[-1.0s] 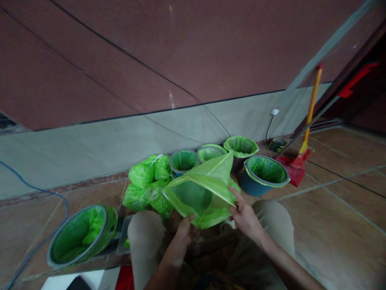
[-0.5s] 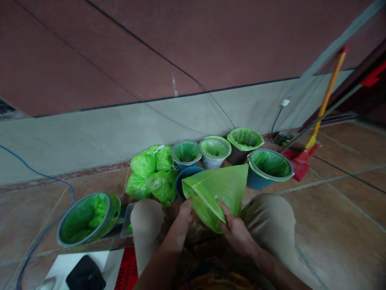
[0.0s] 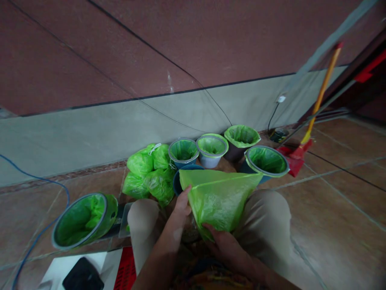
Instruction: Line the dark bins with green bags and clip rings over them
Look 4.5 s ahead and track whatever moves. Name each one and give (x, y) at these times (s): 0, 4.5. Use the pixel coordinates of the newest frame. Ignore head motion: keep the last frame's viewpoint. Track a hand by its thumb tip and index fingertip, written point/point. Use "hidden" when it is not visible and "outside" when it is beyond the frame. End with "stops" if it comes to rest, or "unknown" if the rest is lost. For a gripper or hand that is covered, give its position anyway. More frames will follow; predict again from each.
green plastic bag: (218, 199) (196, 185)
left hand: (192, 184)/(196, 187) (171, 190)/(169, 186)
right hand: (208, 245)/(202, 227) (220, 189)/(222, 186)

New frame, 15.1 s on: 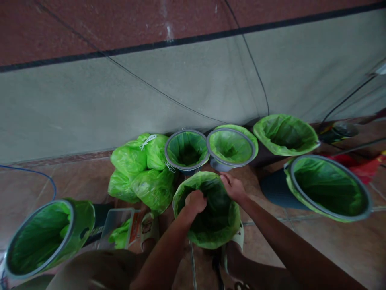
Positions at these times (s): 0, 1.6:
green plastic bag: (207, 209) (199, 213)
left hand: (206, 197)/(204, 200) (178, 195)/(169, 185)
right hand: (221, 177)/(219, 173) (223, 205)/(226, 203)

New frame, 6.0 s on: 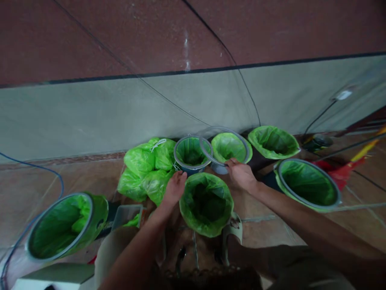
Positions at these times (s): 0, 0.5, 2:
grey plastic bin ring: (220, 146) (204, 195) (208, 203)
left hand: (184, 173)/(186, 174) (178, 175)/(176, 171) (182, 194)/(181, 190)
right hand: (227, 170)/(225, 169) (227, 223)/(221, 220) (228, 189)/(228, 191)

